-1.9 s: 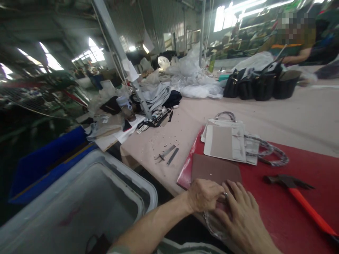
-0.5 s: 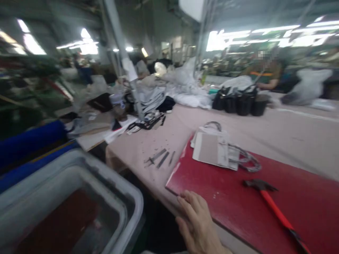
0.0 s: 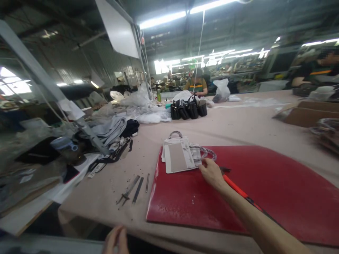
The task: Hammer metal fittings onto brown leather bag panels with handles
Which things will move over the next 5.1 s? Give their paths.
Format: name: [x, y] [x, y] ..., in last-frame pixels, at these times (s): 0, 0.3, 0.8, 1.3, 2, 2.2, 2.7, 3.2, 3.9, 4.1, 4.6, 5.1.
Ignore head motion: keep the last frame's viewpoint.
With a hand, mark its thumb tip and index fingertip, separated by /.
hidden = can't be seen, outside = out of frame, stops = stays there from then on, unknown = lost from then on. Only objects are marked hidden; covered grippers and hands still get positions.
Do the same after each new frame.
brown leather bag panel with handle and clasp: [180, 157] [179, 157] [180, 154] [190, 179] [193, 188] stops
cross-shaped metal punch: [129, 191] [129, 191] [129, 191] [129, 191] [133, 183] [128, 185] [159, 189] [163, 196] [165, 197] [165, 204] [168, 208] [168, 209]
left hand: [137, 214]/[138, 209] [175, 195]/[172, 185] [171, 196]/[164, 184] [148, 197]/[152, 200] [129, 196]/[128, 195] [131, 191]/[129, 192] [169, 191]/[169, 189] [173, 197]/[174, 195] [175, 198]/[175, 195] [176, 201]/[176, 197] [178, 203]/[179, 199] [178, 204]/[179, 200]
right hand: [201, 163]/[200, 160] [198, 151]/[201, 148] [194, 138]/[194, 134] [209, 226]/[184, 214] [199, 222]/[194, 207] [191, 205]/[188, 190] [193, 202]/[184, 193] [194, 200]/[187, 198] [193, 204]/[187, 198] stops

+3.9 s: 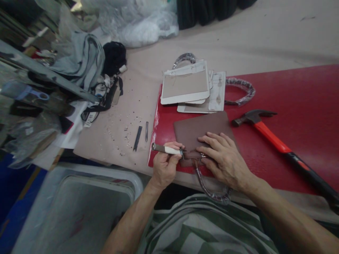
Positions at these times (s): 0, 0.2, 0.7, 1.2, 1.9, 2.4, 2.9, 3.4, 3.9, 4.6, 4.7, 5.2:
claw hammer with orange and black handle: [284, 150] [284, 150] [284, 150] [284, 150] [284, 150] [284, 150] [284, 150] [284, 150] [283, 159] [312, 217] hidden [290, 200]
cross-shaped metal punch: [167, 150] [168, 158] [172, 162] [172, 162] [178, 156] [177, 157] [177, 165] [181, 156] [183, 153] [188, 151] [189, 151] [182, 157]
left hand: [180, 153]/[180, 151] [181, 157]/[180, 154] [183, 160]/[184, 157] [184, 160]/[185, 157] [186, 157]/[189, 155] [185, 158]/[187, 156] [185, 160]/[188, 159] [187, 158]/[190, 156] [187, 158]/[191, 155] [188, 157]/[194, 155] [187, 157]/[195, 154] [186, 157]/[192, 155]
right hand: [204, 157]/[196, 151] [204, 157]/[196, 150] [205, 157]/[197, 150] [205, 157]/[197, 150] [204, 156]/[197, 149] [244, 153]/[242, 142] [239, 155]/[237, 145] [238, 154]/[235, 145] [284, 159]/[285, 164] [325, 251]/[335, 247] [330, 237]/[335, 235] [291, 219]/[307, 224]

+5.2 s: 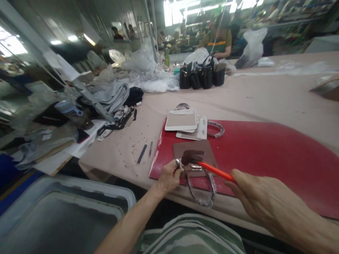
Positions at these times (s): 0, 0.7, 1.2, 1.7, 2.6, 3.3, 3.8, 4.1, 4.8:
brown leather bag panel with handle and clasp: [194, 158] [194, 156] [193, 153] [191, 156] [188, 156] [187, 156] [185, 157] stops
claw hammer with orange and black handle: [233, 179] [256, 177] stops
cross-shaped metal punch: [178, 164] [180, 173] [178, 153] [187, 152] [186, 148] [186, 150] [187, 149] [186, 150] [188, 156]
left hand: [180, 166]/[185, 164] [181, 169]/[184, 167] [189, 158]/[189, 156] [197, 157]/[197, 156] [195, 154]/[196, 154] [194, 157]/[197, 154] [194, 156]/[196, 155] [195, 157]/[197, 156] [195, 162]/[198, 160]
right hand: [228, 180]/[238, 188] [219, 167]/[219, 166] [211, 170]/[214, 166] [203, 168]/[202, 169] [200, 167]/[198, 169] [199, 167]/[196, 165] [200, 172]/[203, 153] [200, 174]/[202, 153] [199, 175]/[200, 154]

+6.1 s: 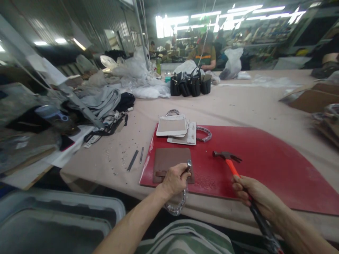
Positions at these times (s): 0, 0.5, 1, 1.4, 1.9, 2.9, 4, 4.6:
claw hammer with orange and black handle: [243, 188] [247, 181] [252, 175] [238, 176] stops
cross-shaped metal punch: [188, 167] [189, 167] [190, 167] [189, 165] [163, 161] [121, 154] stops
flat dark metal punch: [133, 160] [133, 160] [133, 160] [133, 160] [133, 160] [133, 160] [135, 154] [131, 152]

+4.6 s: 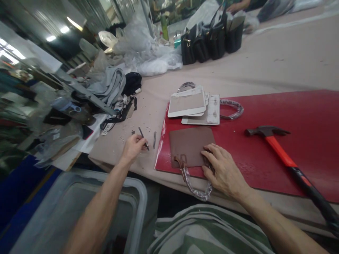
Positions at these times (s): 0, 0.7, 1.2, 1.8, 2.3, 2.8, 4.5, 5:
claw hammer with orange and black handle: [291, 165] [291, 165] [291, 165] [291, 165] [291, 165] [291, 165] [295, 178] [279, 163]
flat dark metal punch: [144, 138] [163, 146] [177, 151] [182, 158] [184, 160] [187, 156] [192, 152] [189, 152]
left hand: [150, 139]/[147, 141] [167, 150]/[168, 146] [182, 153]/[182, 149] [186, 159]/[188, 153] [189, 160]/[191, 156] [189, 156]/[193, 155] stops
right hand: [205, 165]/[202, 154] [205, 165]/[202, 153] [205, 166]/[201, 153] [205, 166]/[201, 153] [205, 165]/[202, 153] [206, 165]/[202, 154] [255, 164]/[263, 175] [266, 153]/[269, 161]

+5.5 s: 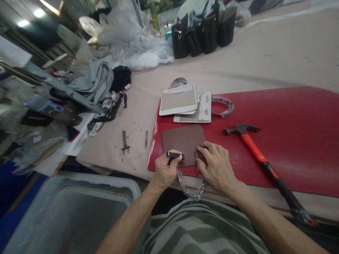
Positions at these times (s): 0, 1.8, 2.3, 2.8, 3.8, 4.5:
claw hammer with orange and black handle: [262, 161] [261, 160] [289, 168] [274, 165] [256, 162] [256, 162]
flat dark metal punch: [175, 155] [185, 153] [187, 151] [187, 151] [158, 139] [139, 136]
left hand: [178, 156]/[181, 155] [187, 155]/[189, 154] [187, 155]/[191, 151] [187, 155]/[191, 153] [164, 139]/[164, 139] [143, 138]/[143, 138]
right hand: [198, 157]/[197, 149] [248, 155]/[253, 149] [261, 155]/[264, 171] unknown

